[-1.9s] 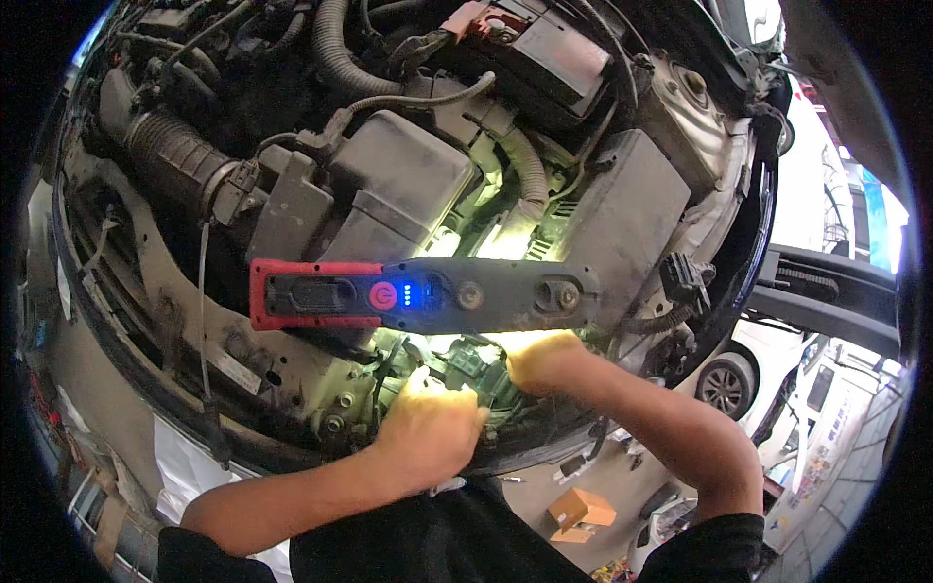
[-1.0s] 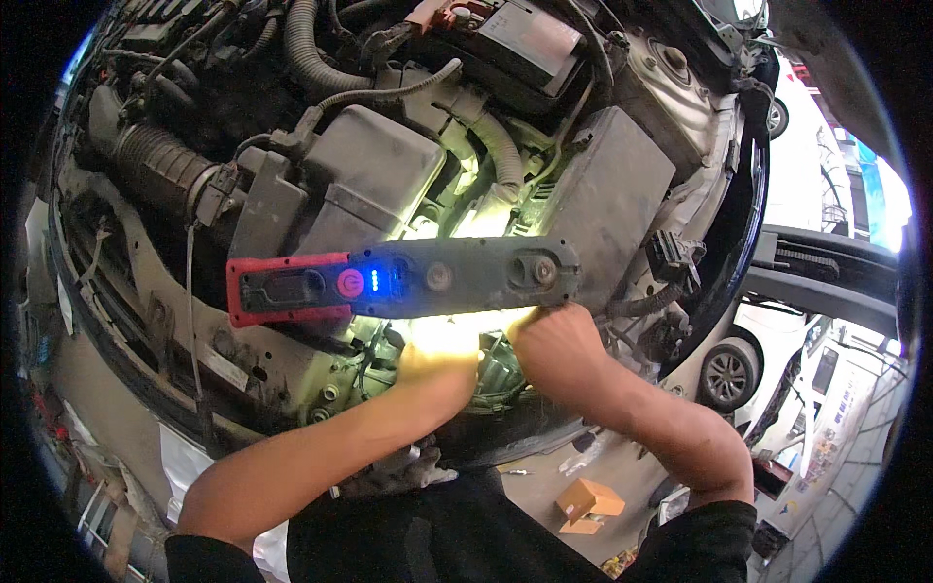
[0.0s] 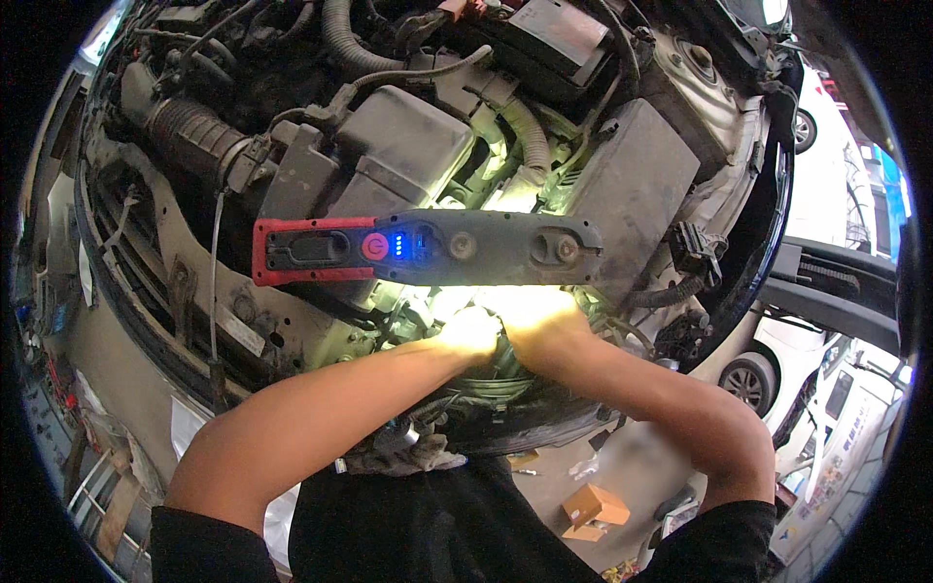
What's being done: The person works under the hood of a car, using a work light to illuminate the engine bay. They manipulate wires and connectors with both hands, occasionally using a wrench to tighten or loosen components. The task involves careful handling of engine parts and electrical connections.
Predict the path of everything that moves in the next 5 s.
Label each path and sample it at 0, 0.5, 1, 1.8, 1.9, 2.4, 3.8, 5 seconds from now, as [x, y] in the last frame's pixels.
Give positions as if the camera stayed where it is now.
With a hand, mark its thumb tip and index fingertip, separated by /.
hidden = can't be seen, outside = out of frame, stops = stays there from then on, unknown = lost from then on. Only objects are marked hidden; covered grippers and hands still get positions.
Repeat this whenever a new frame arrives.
left hand: [490, 341]/[487, 340] [493, 345]/[485, 345] [502, 345]/[500, 347] [494, 354]/[488, 352] [497, 348]/[491, 349] [500, 340]/[498, 342] [486, 351]/[486, 341] [469, 368]/[468, 360]
right hand: [495, 325]/[493, 312] [490, 322]/[486, 311] [503, 328]/[495, 315] [498, 331]/[489, 309] [504, 332]/[499, 320] [500, 327]/[499, 321] [509, 325]/[488, 309] [526, 345]/[531, 340]

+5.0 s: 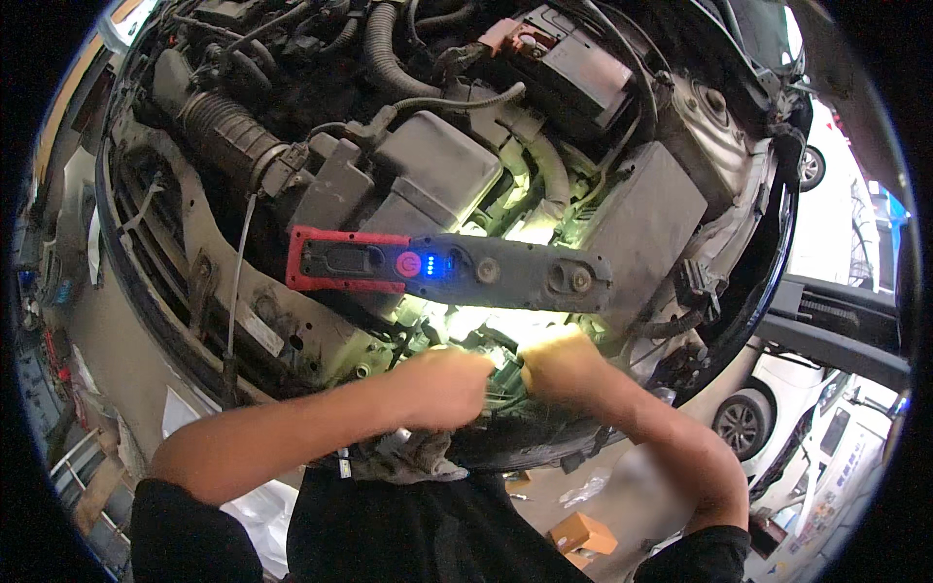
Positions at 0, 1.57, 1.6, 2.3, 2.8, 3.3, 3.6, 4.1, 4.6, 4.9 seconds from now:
left hand: [476, 386]/[475, 378] [455, 472]/[459, 450] [451, 490]/[456, 470] [386, 503]/[392, 490] [344, 486]/[349, 478] [335, 473]/[337, 465] [334, 467]/[335, 452] [329, 483]/[330, 473] [315, 484]/[319, 474] [319, 477]/[325, 469]
right hand: [531, 367]/[536, 363] [509, 319]/[506, 298] [507, 314]/[509, 298] [490, 324]/[499, 302] [512, 311]/[514, 321] [518, 351]/[521, 331] [529, 338]/[534, 312] [511, 348]/[520, 319] [509, 337]/[511, 320] [504, 335]/[509, 312]

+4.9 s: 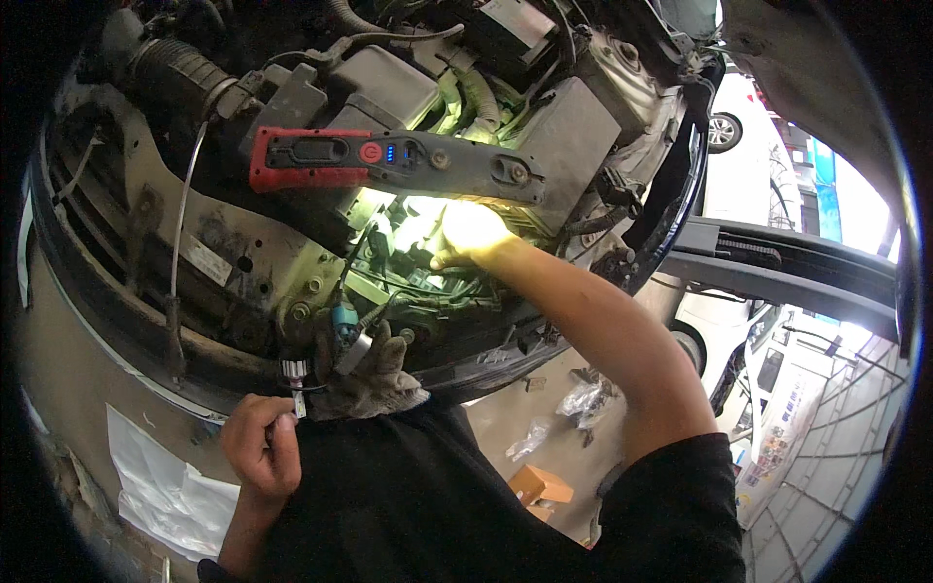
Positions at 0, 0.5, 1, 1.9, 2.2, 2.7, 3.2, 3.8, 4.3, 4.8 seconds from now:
left hand: [281, 416]/[287, 405] [262, 408]/[265, 398] [312, 263]/[308, 182] [363, 248]/[375, 171] [451, 303]/[455, 283] [460, 252]/[440, 243] [481, 233]/[464, 226] [466, 238]/[448, 239] [457, 241]/[438, 244] [469, 239]/[445, 248]
right hand: [439, 261]/[440, 241] [434, 257]/[433, 253] [481, 280]/[510, 273] [505, 313]/[505, 277] [497, 325]/[506, 286] [494, 325]/[508, 280] [496, 311]/[511, 277] stops

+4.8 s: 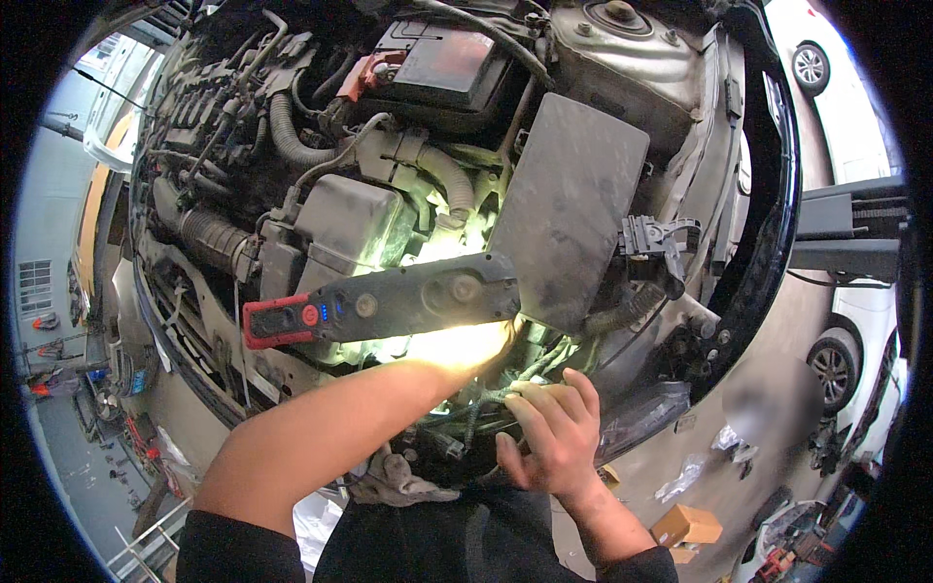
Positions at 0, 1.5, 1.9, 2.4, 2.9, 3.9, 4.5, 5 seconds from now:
red and black work light: [379, 305] [366, 304] [328, 428] [346, 427] [351, 416] [354, 426] [366, 426] [350, 406]
left hand: [508, 333]/[495, 340] [338, 338]/[321, 283] [313, 464]/[280, 427] [323, 483]/[283, 446] [323, 490]/[291, 449] [321, 494]/[292, 454] [335, 499]/[308, 458] [317, 486]/[296, 443]
right hand: [506, 433]/[514, 396] [499, 379]/[508, 356] [526, 363]/[518, 353] [493, 328]/[497, 315] [475, 351]/[515, 321] [457, 348]/[485, 306] [478, 349]/[503, 293] [491, 348]/[520, 326]

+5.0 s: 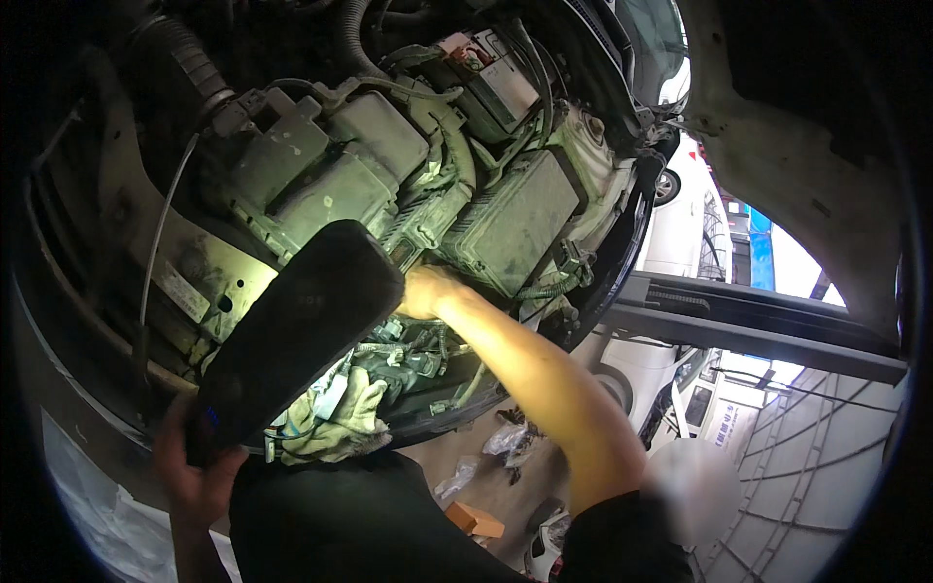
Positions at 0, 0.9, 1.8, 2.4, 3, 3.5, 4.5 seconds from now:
red and black work light: [289, 338] [92, 341] [311, 372] [325, 345] [320, 342] [323, 342] [310, 342]
long screwdriver with dark handle: [152, 270] hidden [548, 377] [468, 279] [466, 291] [477, 336] hidden
left hand: [233, 454]/[193, 393] [177, 517]/[102, 459] [276, 486]/[232, 440] [306, 458]/[257, 411] [302, 458]/[258, 419] [297, 460]/[251, 414] [298, 462]/[246, 420]
right hand: [383, 307]/[403, 294] [219, 439]/[183, 390] [609, 422]/[594, 389] [467, 288]/[476, 278] [449, 297]/[453, 304] [471, 345]/[465, 335] [458, 314]/[465, 324]

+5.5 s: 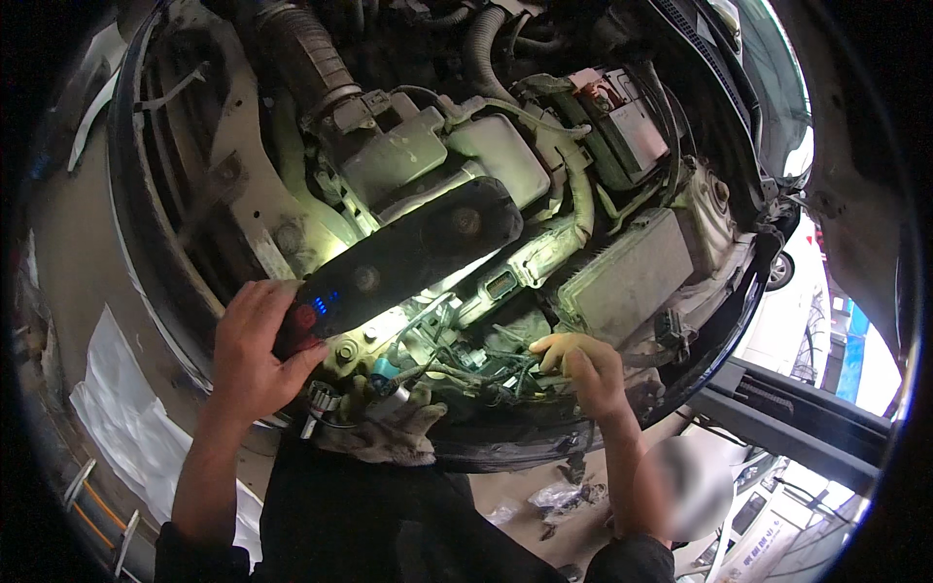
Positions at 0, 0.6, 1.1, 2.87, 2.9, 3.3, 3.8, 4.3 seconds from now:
long screwdriver with dark handle: [532, 357] [530, 357] hidden hidden hidden [547, 383] [542, 384] [531, 387]
left hand: [317, 348]/[297, 286] [328, 331]/[309, 265] [549, 376]/[580, 308] [562, 392]/[559, 371] [563, 391]/[561, 371] [584, 508]/[599, 475] [552, 524]/[561, 503] [541, 531]/[542, 515]
right hand: [570, 350]/[553, 366] [566, 344]/[546, 359] [557, 344]/[563, 337] [484, 330]/[488, 318] [484, 329]/[486, 315] [487, 346]/[512, 344] [501, 352]/[513, 343] [498, 348]/[509, 341]

